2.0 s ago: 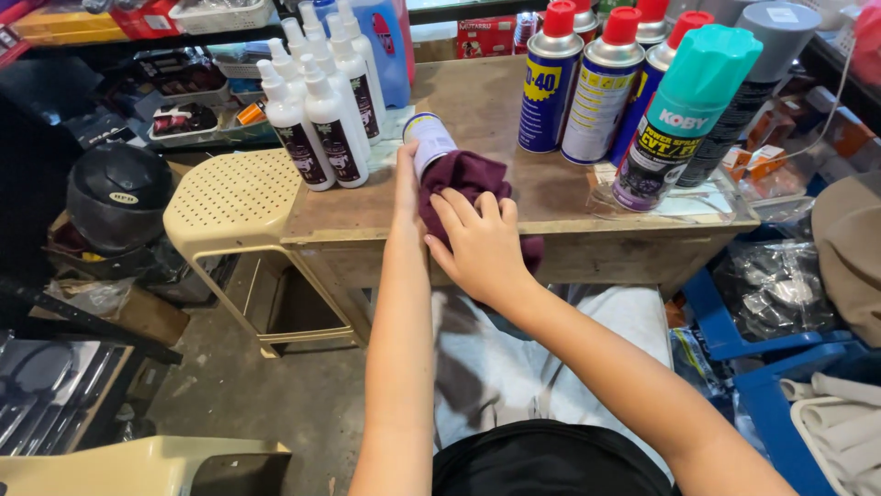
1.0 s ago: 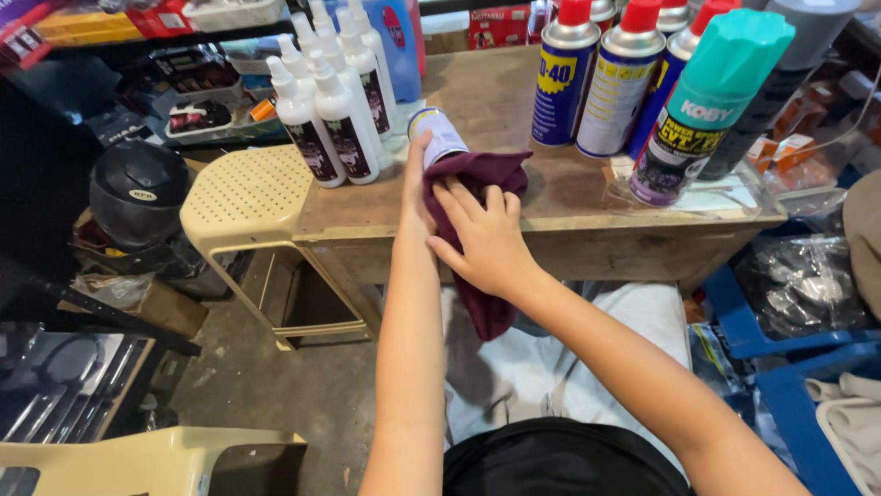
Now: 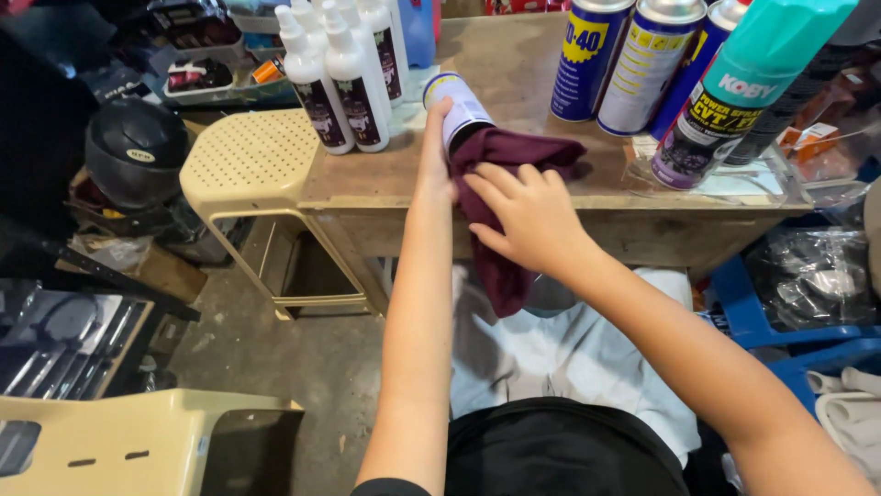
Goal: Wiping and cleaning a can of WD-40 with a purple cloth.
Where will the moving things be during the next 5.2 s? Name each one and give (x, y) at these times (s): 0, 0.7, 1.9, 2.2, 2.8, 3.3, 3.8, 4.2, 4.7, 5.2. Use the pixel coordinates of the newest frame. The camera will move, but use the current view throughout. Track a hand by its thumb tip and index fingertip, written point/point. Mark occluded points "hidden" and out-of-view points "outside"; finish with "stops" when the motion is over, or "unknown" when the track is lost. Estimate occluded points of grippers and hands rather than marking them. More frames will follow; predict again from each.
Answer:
blue WD-40 can with red cap: (464, 121) (462, 111) (457, 52) (443, 54) (432, 64) (424, 51) (428, 43) (450, 27) stops
purple cloth: (502, 179) (558, 189) (567, 184) (567, 184) (567, 188) (567, 185) (569, 184) (577, 179) (585, 177) (581, 184)
blue WD-40 can with red cap: (588, 50) (588, 50) (588, 50) (588, 50) (588, 50) (588, 50) (588, 50) (588, 50) (598, 33) (552, 63)
left hand: (445, 95)/(470, 113) (495, 136)/(452, 103) (472, 118)/(429, 74) (462, 102)/(413, 74) (464, 120)/(452, 101) (454, 109)/(439, 84) (455, 98)/(455, 77) (565, 94)/(536, 39) (585, 94)/(546, 39) (539, 120)/(527, 61)
right hand: (476, 229)/(470, 177) (552, 145)/(542, 117) (540, 168)/(538, 144) (543, 164)/(541, 143) (540, 163)/(540, 140) (539, 164)/(541, 142) (542, 165)/(545, 141) (540, 165)/(564, 147) stops

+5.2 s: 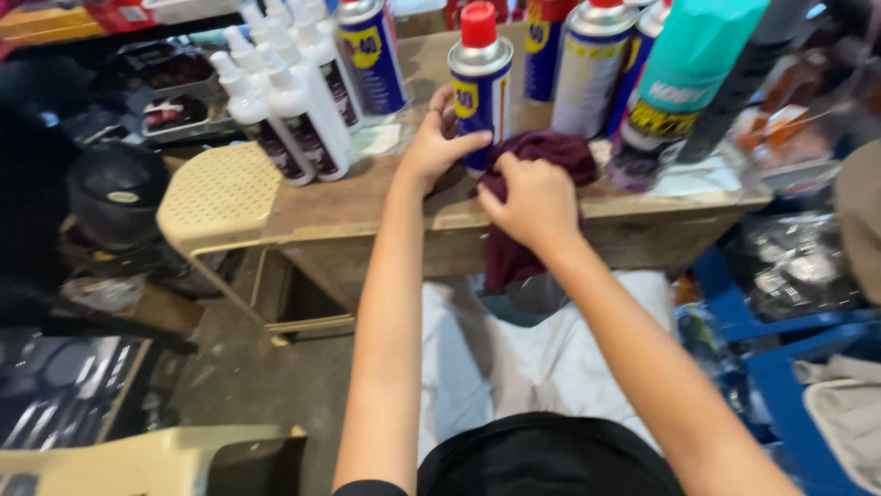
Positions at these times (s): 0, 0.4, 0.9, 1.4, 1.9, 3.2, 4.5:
purple cloth: (530, 204) (539, 223) (529, 209) (528, 213) (526, 214) (527, 210) (530, 236)
blue WD-40 can with red cap: (480, 94) (456, 116) (452, 126) stops
left hand: (484, 145)/(465, 89) (495, 164)/(441, 114) (478, 176)/(442, 117) (480, 175)/(442, 115) (483, 175)/(445, 117) (486, 171)/(451, 121) (462, 167)/(438, 117)
right hand: (485, 188)/(506, 176) (495, 226)/(516, 216) (502, 211)/(515, 201) (501, 211)/(516, 202) (501, 211)/(516, 204) (502, 211)/(517, 204) (477, 162)/(503, 139)

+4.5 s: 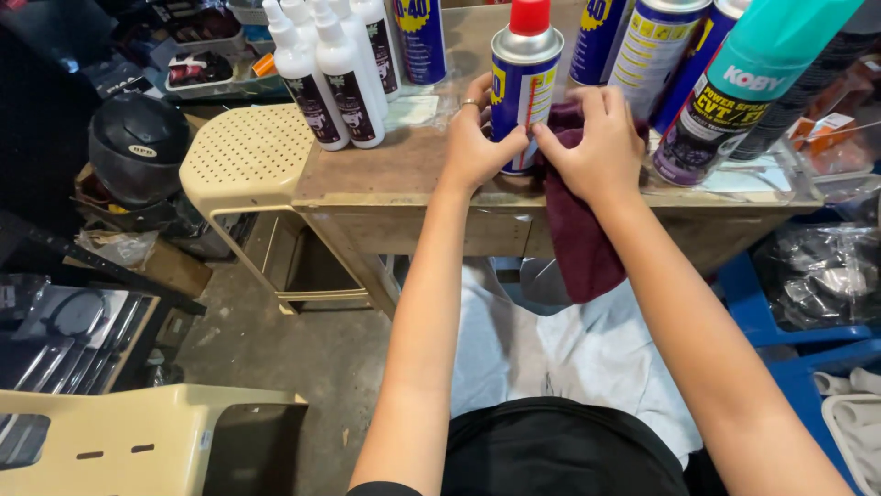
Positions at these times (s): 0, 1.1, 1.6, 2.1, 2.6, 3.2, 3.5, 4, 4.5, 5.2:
blue WD-40 can with red cap: (523, 90) (522, 96) (516, 99) (531, 114) (537, 120) (536, 120) (536, 120) (534, 120) (505, 117) (519, 137)
left hand: (519, 135)/(501, 78) (501, 110)/(501, 82) (498, 107)/(496, 88) (502, 116)/(520, 98) (511, 126)/(525, 99) (511, 126)/(525, 99) (512, 127)/(527, 98) (506, 126)/(523, 98) (485, 98)/(511, 108) (502, 130)/(513, 100)
right hand: (538, 130)/(569, 108) (539, 142)/(538, 105) (536, 152)/(532, 113) (550, 158)/(546, 115) (548, 167)/(556, 125) (546, 165)/(557, 127) (548, 167)/(557, 126) (549, 166)/(560, 118) (540, 164)/(520, 124) (542, 175)/(523, 120)

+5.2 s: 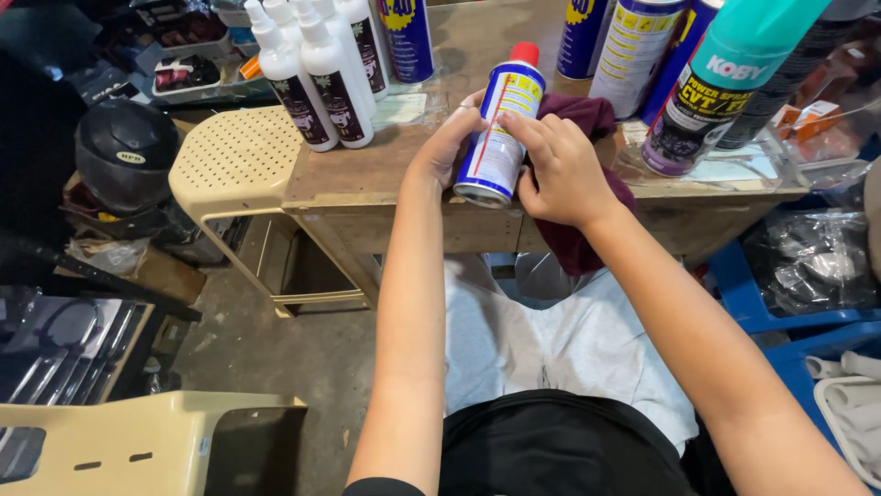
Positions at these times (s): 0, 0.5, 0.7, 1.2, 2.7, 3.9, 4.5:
left hand: (484, 122)/(495, 90) (502, 115)/(507, 97) (508, 111)/(509, 97) (470, 109)/(485, 91) (503, 108)/(487, 86) (508, 97)/(490, 74) (514, 90)/(482, 86)
right hand: (525, 166)/(502, 111) (529, 166)/(504, 107) (529, 167)/(503, 107) (534, 158)/(529, 87) (526, 109)/(520, 121) (525, 112)/(518, 125) (523, 94)/(527, 127)

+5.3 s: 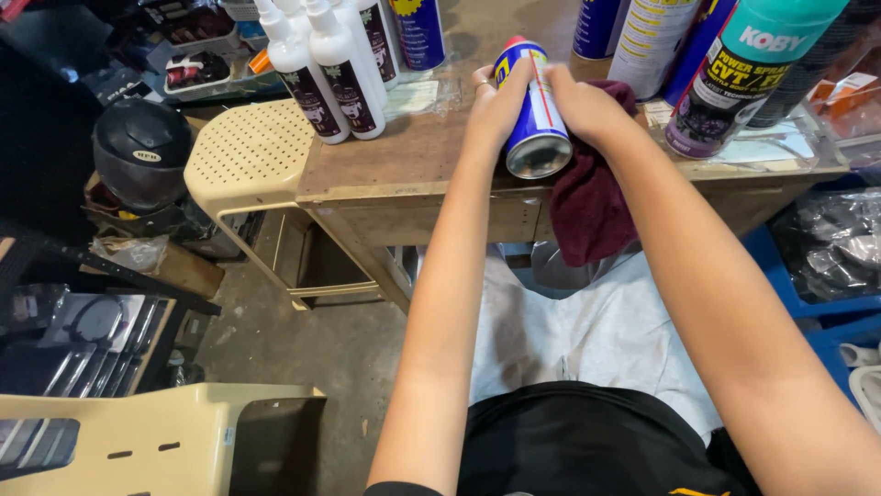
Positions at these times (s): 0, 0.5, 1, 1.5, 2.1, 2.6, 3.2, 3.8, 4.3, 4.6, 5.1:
left hand: (525, 65)/(494, 69) (503, 81)/(484, 62) (528, 76)/(494, 65) (527, 80)/(517, 83) (542, 92)/(514, 79) (545, 94)/(526, 94) (547, 93)/(519, 92) stops
right hand: (552, 69)/(550, 108) (565, 74)/(559, 115) (568, 92)/(565, 95) (571, 97)/(568, 106) (581, 101)/(579, 106) (581, 97)/(584, 106) (578, 98)/(583, 106) (579, 104)/(590, 110) (581, 100)/(580, 109) (584, 97)/(587, 103) (579, 96)/(591, 103)

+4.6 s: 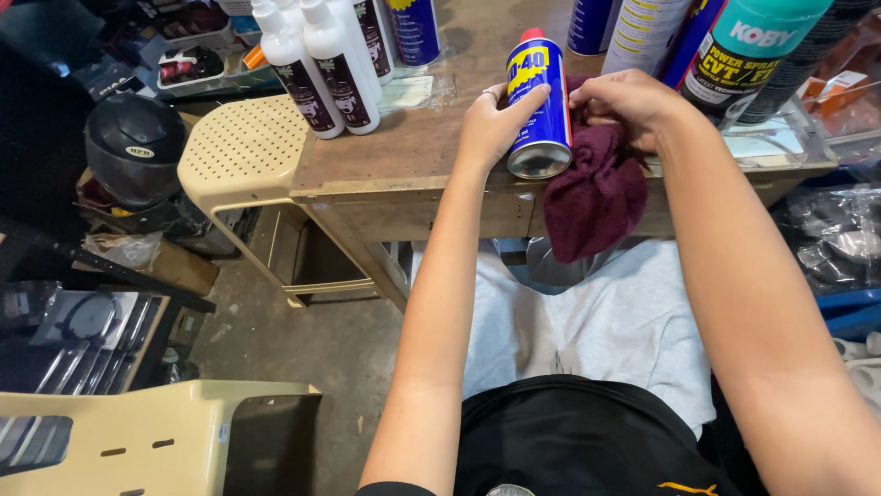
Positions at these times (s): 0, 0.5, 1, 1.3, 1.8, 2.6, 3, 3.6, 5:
blue WD-40 can with red cap: (537, 105) (536, 105) (536, 104) (536, 105) (537, 106) (535, 106) (536, 105) (536, 106) (487, 106)
left hand: (540, 93)/(513, 90) (540, 92)/(510, 90) (540, 92)/(508, 90) (540, 92)/(505, 91) (541, 91)/(504, 91) (539, 93)/(506, 91) (541, 92)/(507, 90) (541, 91)/(506, 90) (472, 93)/(485, 85)

